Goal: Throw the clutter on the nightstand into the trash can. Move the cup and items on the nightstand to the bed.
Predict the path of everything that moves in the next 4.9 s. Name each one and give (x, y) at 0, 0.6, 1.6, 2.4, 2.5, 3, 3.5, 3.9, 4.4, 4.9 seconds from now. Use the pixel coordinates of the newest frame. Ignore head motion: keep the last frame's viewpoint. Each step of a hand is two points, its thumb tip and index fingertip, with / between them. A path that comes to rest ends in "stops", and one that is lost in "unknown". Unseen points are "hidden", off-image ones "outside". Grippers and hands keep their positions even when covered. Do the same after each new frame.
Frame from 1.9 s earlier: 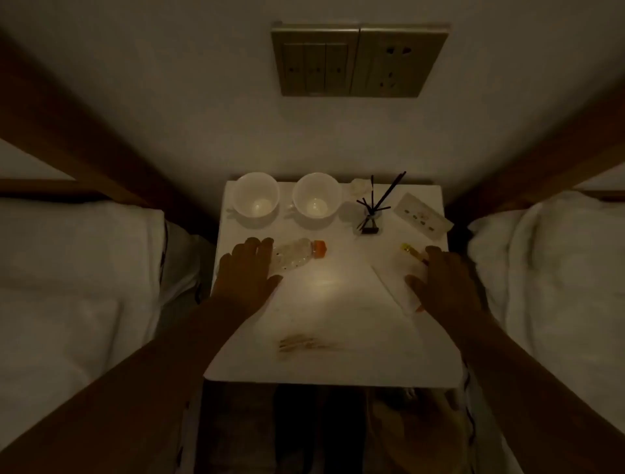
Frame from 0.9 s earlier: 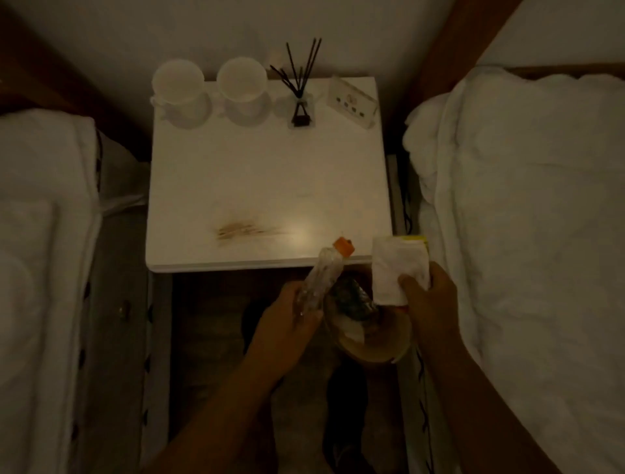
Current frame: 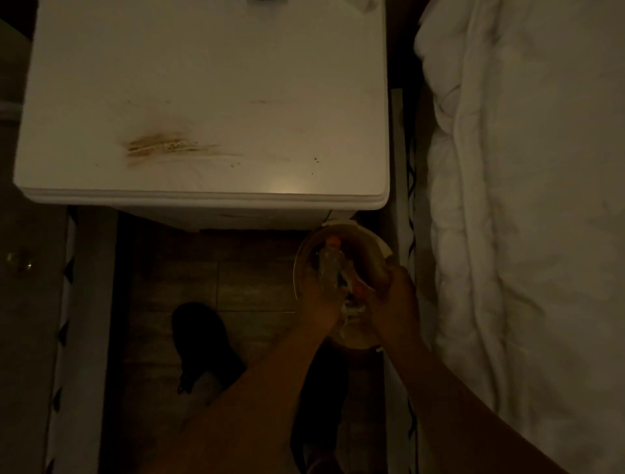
left hand: (341, 280)/(327, 263) (317, 280)/(314, 286) outside outside outside outside outside outside outside outside
right hand: (364, 279)/(373, 263) (355, 283)/(352, 270) outside outside outside outside outside outside outside outside

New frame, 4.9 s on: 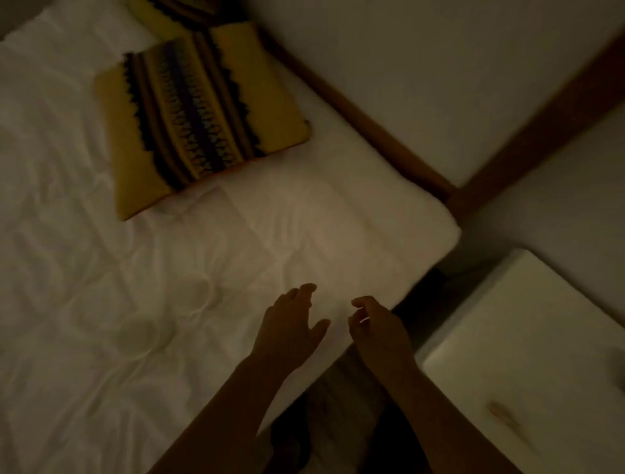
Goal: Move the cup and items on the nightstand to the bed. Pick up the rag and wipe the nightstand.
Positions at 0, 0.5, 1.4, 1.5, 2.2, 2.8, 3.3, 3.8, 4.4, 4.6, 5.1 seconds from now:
reed diffuser with white flower: outside outside outside (622, 377) (319, 254) (244, 254) (241, 260) stops
small white sign card: outside outside outside outside (381, 244) (283, 230) (279, 231) (279, 231) hidden hidden hidden
left hand: (331, 315)/(316, 280) (571, 401)/(564, 383) outside/(624, 371) outside/(621, 369) (335, 260)/(324, 246) (260, 256)/(246, 241) (261, 288)/(228, 272) outside unknown
right hand: (348, 315)/(349, 301) (613, 441)/(607, 433) outside outside (390, 255)/(387, 244) (300, 231)/(294, 221) (309, 258)/(322, 227) outside unknown

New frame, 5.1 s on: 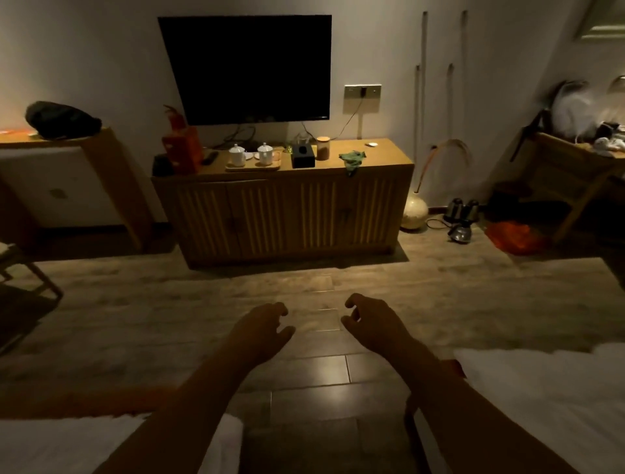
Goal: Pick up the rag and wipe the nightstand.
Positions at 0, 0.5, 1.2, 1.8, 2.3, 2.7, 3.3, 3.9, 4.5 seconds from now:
green rag: (352, 160) (352, 160) (352, 160) (352, 160) (353, 162) (354, 164) (384, 179) (359, 311) outside
left hand: (295, 327)/(289, 310) (293, 214)/(289, 209) (318, 160)/(318, 157) (338, 153)/(339, 151) (350, 159)/(354, 153) (349, 160)/(350, 159) (381, 171)/(391, 170) (365, 285)/(379, 302) outside
right hand: (339, 317)/(345, 305) (323, 211)/(326, 206) (336, 163)/(338, 161) (349, 153)/(353, 152) (352, 162)/(358, 153) (353, 164)/(357, 157) (373, 172)/(392, 169) (349, 318)/(343, 341) outside

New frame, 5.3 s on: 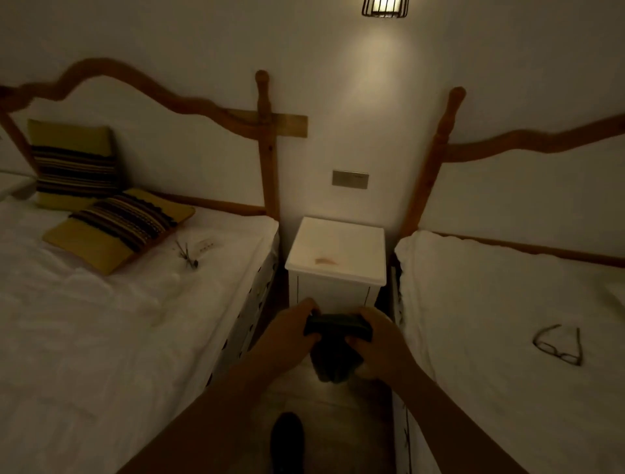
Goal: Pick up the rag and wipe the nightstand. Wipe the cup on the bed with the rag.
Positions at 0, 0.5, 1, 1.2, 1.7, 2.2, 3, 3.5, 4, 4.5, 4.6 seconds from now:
green rag: (337, 344) (343, 246) (355, 257) (353, 259) (344, 251) (307, 254) (370, 258) (327, 251) (284, 250) (212, 266) (199, 270)
left hand: (322, 335)/(324, 320) (331, 250)/(330, 247) (343, 266)/(343, 267) (344, 268)/(344, 271) (311, 260)/(311, 260) (287, 249)/(287, 247) (310, 261)/(304, 252) (298, 262)/(294, 247) (261, 267)/(260, 263) (195, 292)/(194, 287) (179, 302)/(177, 298)
right hand: (344, 335)/(344, 322) (350, 253)/(354, 248) (363, 266)/(364, 261) (361, 266)/(365, 258) (328, 257)/(340, 252) (291, 265)/(291, 255) (366, 271)/(370, 265) (312, 260)/(313, 252) (265, 263)/(263, 254) (212, 279)/(207, 270) (195, 283)/(192, 274)

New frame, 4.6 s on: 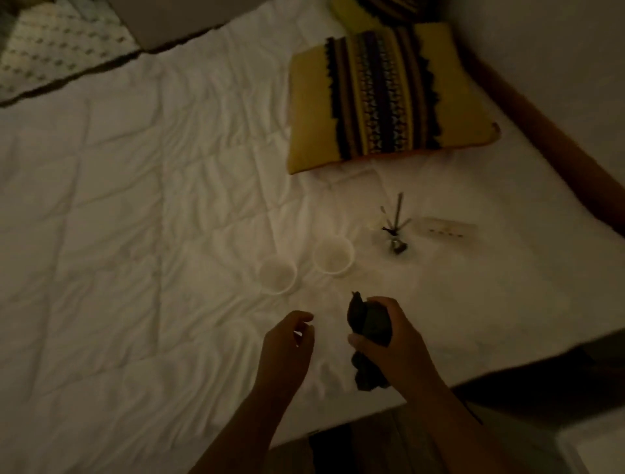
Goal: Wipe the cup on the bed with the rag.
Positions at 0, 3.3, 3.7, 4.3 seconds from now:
white cup: (276, 275) (271, 286) (255, 272) (261, 286)
green rag: (370, 339) (278, 311) (301, 339) (323, 351)
left hand: (309, 326)/(314, 316) (248, 266)/(253, 282) (237, 254)/(245, 267) (261, 289)/(254, 287)
right hand: (350, 335)/(364, 305) (290, 270)/(282, 262) (295, 304)/(286, 315) (316, 316)/(304, 328)

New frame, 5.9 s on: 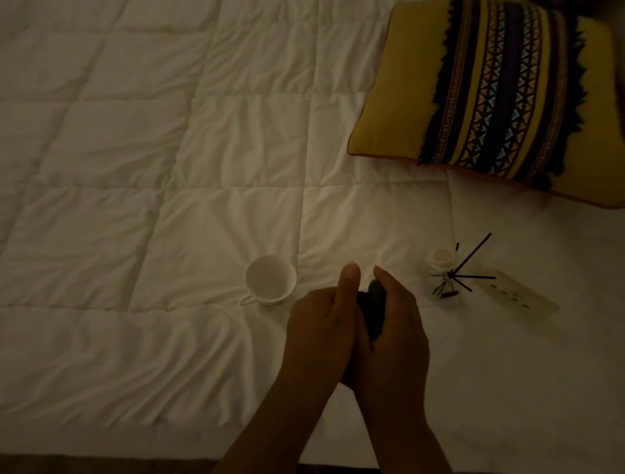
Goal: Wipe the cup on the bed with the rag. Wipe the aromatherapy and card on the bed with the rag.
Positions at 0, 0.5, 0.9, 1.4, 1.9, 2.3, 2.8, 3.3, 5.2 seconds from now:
white cup: hidden (372, 323) (382, 334) (383, 331) (384, 328) (357, 257) (349, 270) stops
reed diffuser with white flower: (446, 284) (446, 284) (446, 284) (446, 284) (446, 284) (446, 284) (446, 284) (449, 283) (490, 333)
green rag: (370, 313) (384, 318) (395, 322) (408, 328) (397, 419) (388, 419) (422, 424) (505, 448) hidden
left hand: (353, 267)/(356, 329) (335, 263)/(368, 282) (369, 277)/(358, 325) (388, 292)/(400, 357) (352, 264)/(364, 301) (372, 270)/(345, 282) (386, 286)/(381, 282) (457, 283)/(460, 271) (511, 332)/(501, 320)

